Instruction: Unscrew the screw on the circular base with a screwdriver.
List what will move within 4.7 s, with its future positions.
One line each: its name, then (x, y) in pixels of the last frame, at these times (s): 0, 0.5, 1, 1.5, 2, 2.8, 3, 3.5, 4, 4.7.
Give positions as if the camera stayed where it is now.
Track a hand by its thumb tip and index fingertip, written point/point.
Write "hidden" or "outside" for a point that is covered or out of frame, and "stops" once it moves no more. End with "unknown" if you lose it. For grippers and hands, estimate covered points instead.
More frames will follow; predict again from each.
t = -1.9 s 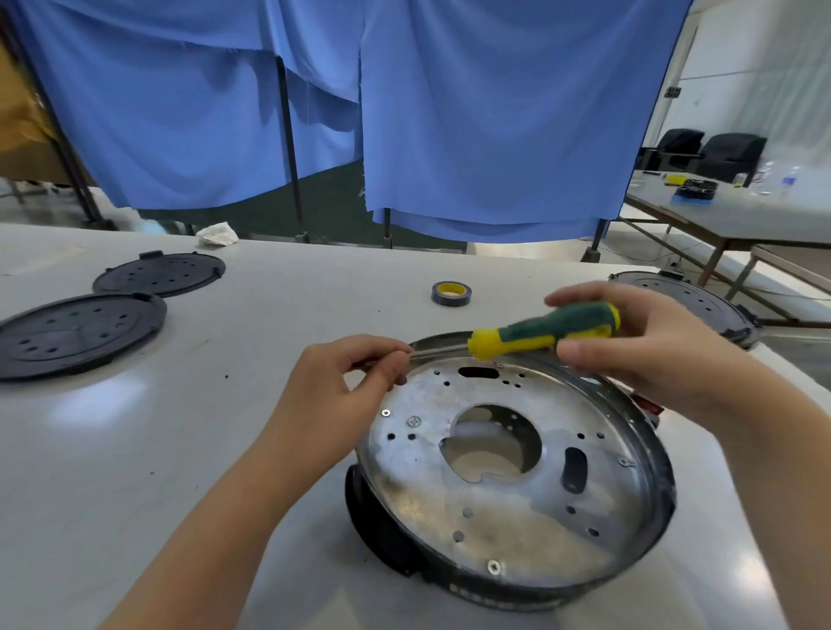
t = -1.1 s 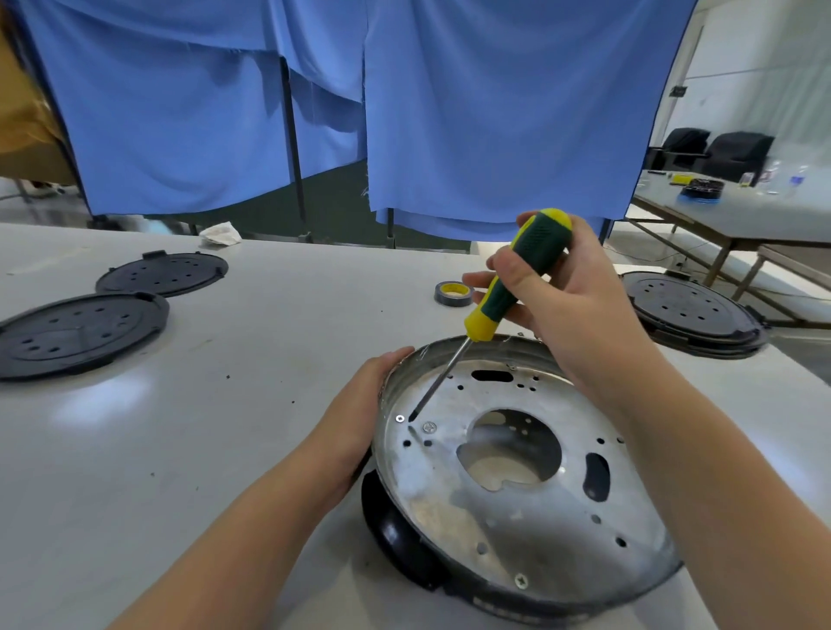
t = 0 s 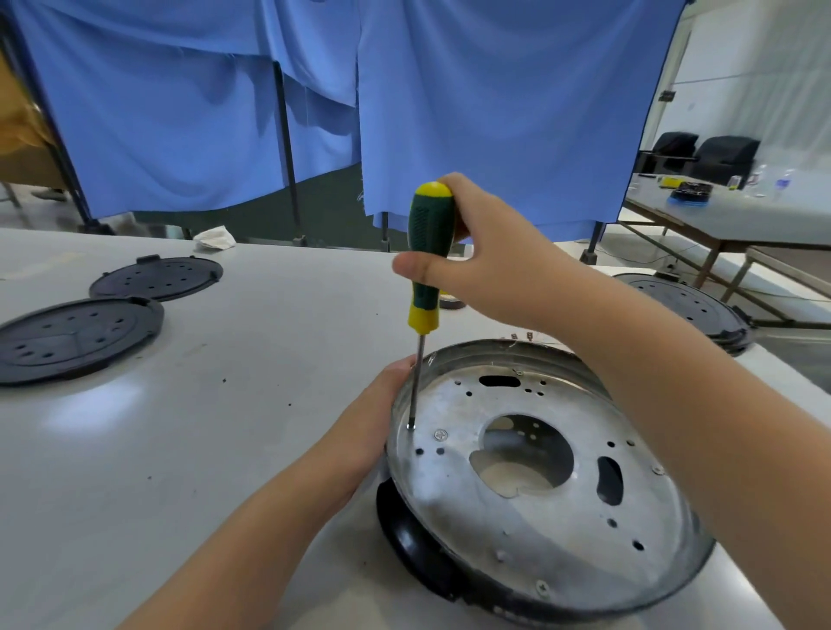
left hand: (425, 359)/(461, 390) (423, 371)/(439, 355) (426, 375)/(442, 361) (428, 379)/(433, 372) (437, 385)/(429, 379) (417, 370)/(434, 361) (419, 370)/(434, 366) (421, 372)/(430, 370) (418, 371)/(437, 354) (453, 377)/(429, 364)
right hand: (387, 251)/(421, 223) (389, 265)/(394, 225) (396, 215)/(460, 235) (422, 236)/(423, 229) (382, 236)/(445, 231) (458, 238)/(388, 262) (399, 257)/(373, 210) (374, 215)/(415, 215) (391, 241)/(358, 188) (400, 256)/(443, 193)

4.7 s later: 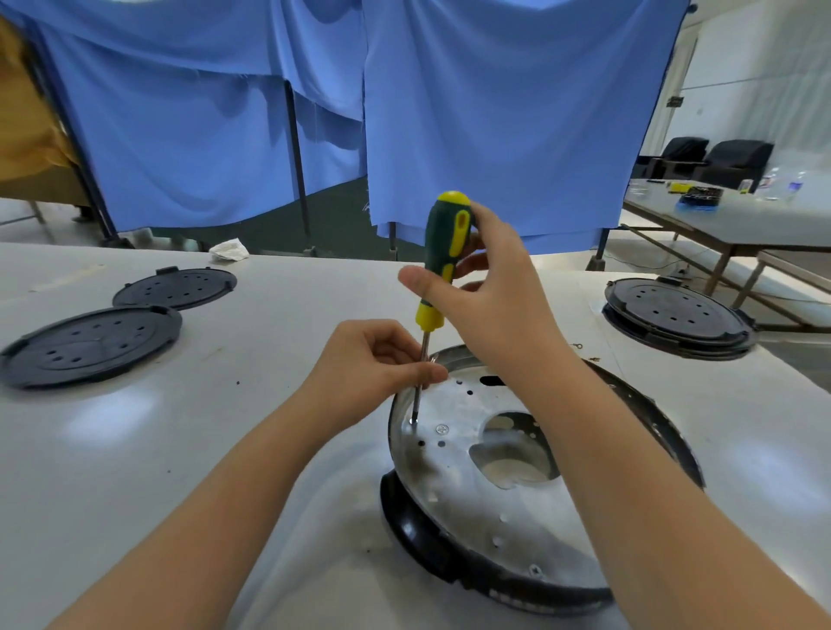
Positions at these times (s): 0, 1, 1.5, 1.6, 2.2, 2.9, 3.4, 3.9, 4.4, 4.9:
green and yellow screwdriver: (431, 309) (425, 304) (419, 294) (421, 302) (440, 294) (423, 296) (405, 292) (362, 274) (376, 283) (378, 283)
left hand: (451, 375)/(429, 364) (428, 359)/(435, 353) (430, 362)/(422, 356) (419, 354)/(426, 351) (424, 358)/(442, 349) (424, 356)/(433, 350) (417, 346)/(425, 342) (395, 321)/(397, 317) (404, 330)/(404, 324) (404, 332)/(407, 325)
right hand: (399, 263)/(438, 204) (417, 282)/(408, 250) (401, 289)/(414, 259) (417, 287)/(414, 245) (405, 275)/(421, 282) (398, 295)/(402, 275) (401, 275)/(406, 234) (406, 413)/(418, 411) (409, 404)/(415, 407) (408, 415)/(410, 410)

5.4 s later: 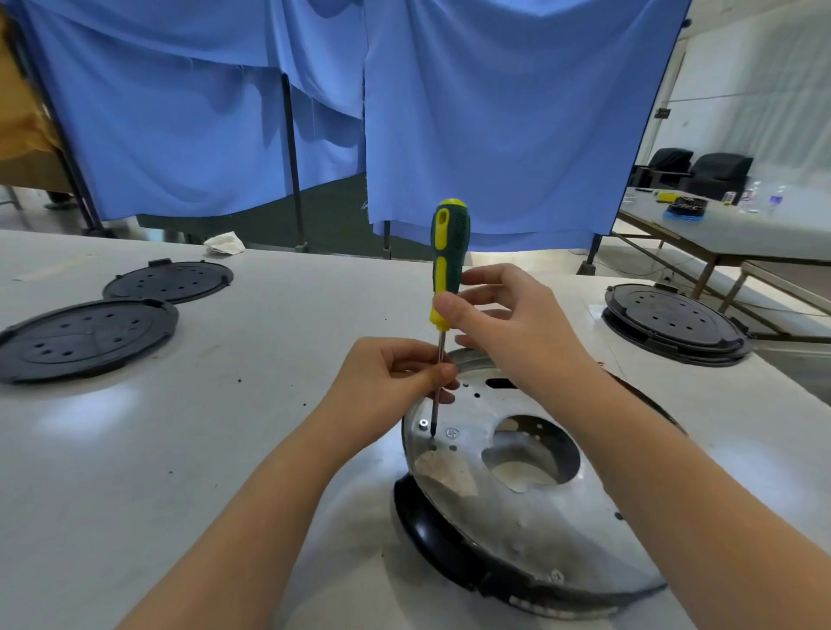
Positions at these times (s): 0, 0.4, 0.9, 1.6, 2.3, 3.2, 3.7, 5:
green and yellow screwdriver: (443, 307) (436, 305) (430, 302) (483, 319) (523, 353) (526, 357) (529, 346) (528, 361)
circular metal base with black handle: (548, 475) (548, 475) (544, 471) (578, 462) (599, 461) stops
long silver screw: (423, 423) (423, 423) (423, 423) (423, 423) (423, 423) (508, 513) stops
left hand: (451, 367)/(456, 360) (450, 365)/(452, 358) (446, 358)/(448, 354) (498, 388)/(504, 383) (548, 441)/(546, 420) (552, 453)/(545, 430) (547, 455)/(536, 445) (541, 448)/(556, 432)
right hand: (433, 293)/(458, 276) (500, 350)/(516, 303) (647, 407)/(641, 408) (563, 320)/(553, 310) (507, 267)/(522, 242) (518, 275)/(524, 250) (520, 359)/(502, 309) (532, 374)/(483, 291)

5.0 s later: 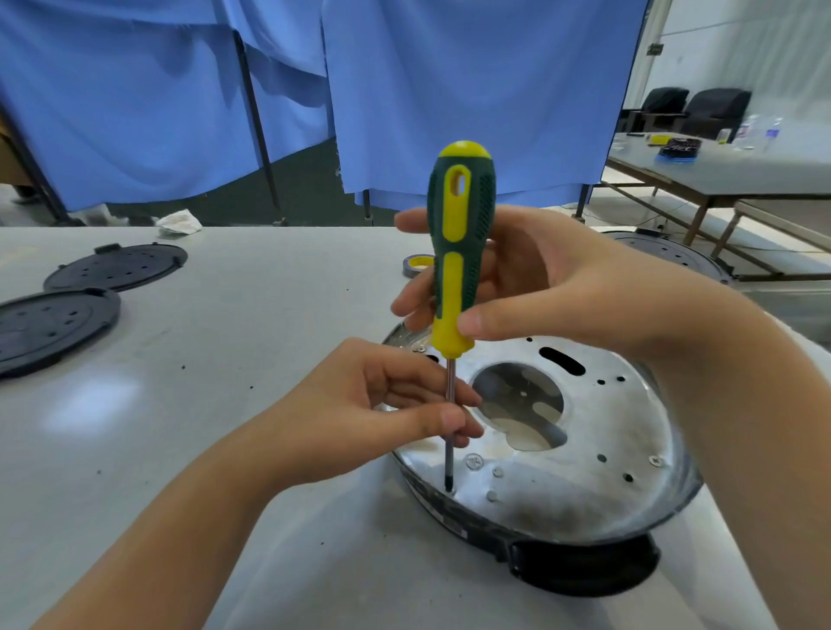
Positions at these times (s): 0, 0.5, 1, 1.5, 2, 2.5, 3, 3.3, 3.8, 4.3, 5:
green and yellow screwdriver: (453, 321) (462, 315) (461, 310) (448, 310) (445, 307) (441, 314) (439, 317) (425, 297) (395, 294) stops
left hand: (470, 419)/(490, 399) (465, 412)/(491, 388) (482, 425)/(463, 393) (479, 424)/(453, 399) (467, 417)/(455, 395) (451, 390)/(469, 368) (453, 387)/(477, 365) (461, 394)/(447, 367) (434, 349)/(421, 344) (429, 354)/(416, 348) (428, 353)/(421, 346)
right hand: (455, 335)/(399, 242) (447, 341)/(405, 239) (433, 341)/(414, 271) (417, 347)/(401, 279) (431, 333)/(404, 253) (439, 315)/(401, 232) (423, 301)/(410, 244) (419, 304)/(395, 201) (440, 379)/(442, 370) (435, 470)/(427, 478) (444, 463)/(436, 477)

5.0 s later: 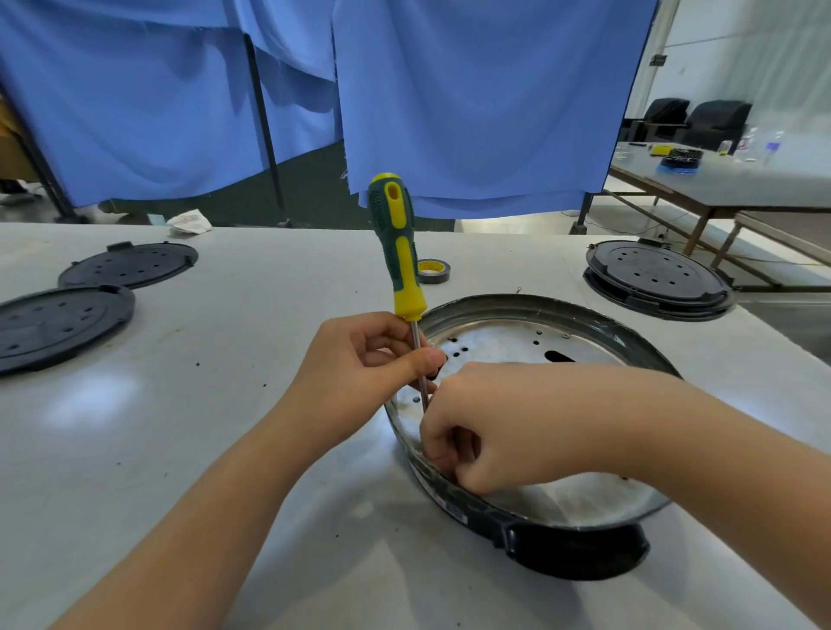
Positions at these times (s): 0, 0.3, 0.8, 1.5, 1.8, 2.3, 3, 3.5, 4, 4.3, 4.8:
green and yellow screwdriver: (409, 300) (410, 301) (410, 301) (413, 299) (416, 298) (415, 299) (419, 290) (392, 260) (406, 280) stops
circular metal base with black handle: (535, 423) (535, 423) (535, 423) (535, 423) (535, 423) (535, 423) (536, 413) (513, 388) (491, 379) stops
long silver screw: hidden hidden (449, 465) (670, 322) hidden hidden hidden hidden (654, 402) stops
left hand: (443, 355)/(436, 349) (442, 357)/(435, 350) (445, 359)/(434, 349) (438, 349)/(441, 345) (438, 349)/(441, 342) (436, 348)/(442, 347) (422, 330)/(434, 343) (399, 305)/(414, 315) (405, 318)/(419, 331) stops
right hand: (457, 461)/(450, 474) (457, 460)/(446, 476) (415, 441)/(431, 440) (642, 292)/(649, 293) (643, 368)/(650, 373) (648, 325)/(643, 339) (500, 556)/(460, 401) (489, 521)/(447, 396) (493, 507)/(438, 399) (465, 513)/(436, 384) (469, 464)/(463, 503)

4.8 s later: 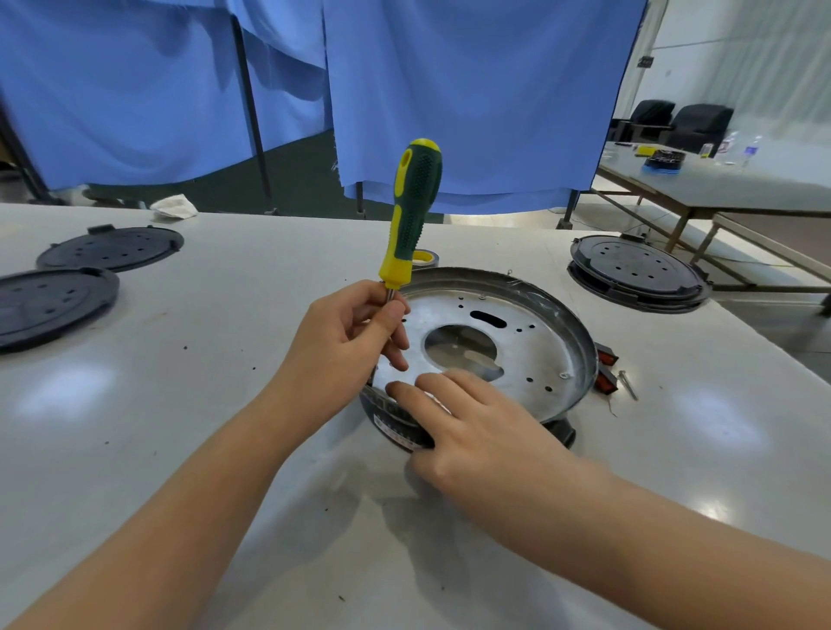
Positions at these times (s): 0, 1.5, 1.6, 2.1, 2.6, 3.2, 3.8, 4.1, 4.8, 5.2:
green and yellow screwdriver: (396, 268) (403, 270) (406, 271) (423, 281) (432, 287) (558, 259) (620, 282) (602, 292) (552, 313) (547, 313)
circular metal base with black handle: (475, 364) (475, 364) (475, 364) (475, 364) (475, 364) (475, 364) (463, 359) (472, 370) (465, 375) (463, 376)
left hand: (396, 303)/(406, 316) (400, 307)/(411, 319) (401, 309)/(413, 322) (409, 317)/(426, 328) (416, 322)/(436, 330) (547, 330)/(515, 344) (524, 465)/(530, 362) (427, 469)/(519, 381) (496, 463)/(510, 383) (495, 464)/(507, 384)
right hand: (455, 440)/(449, 477) (447, 450)/(424, 441) (485, 384)/(471, 370) (614, 369)/(612, 364) (617, 347)/(604, 345) (595, 223)/(566, 231) (656, 243)/(621, 253) (630, 249)/(596, 260) (579, 271)/(541, 272) (576, 271)/(543, 272)

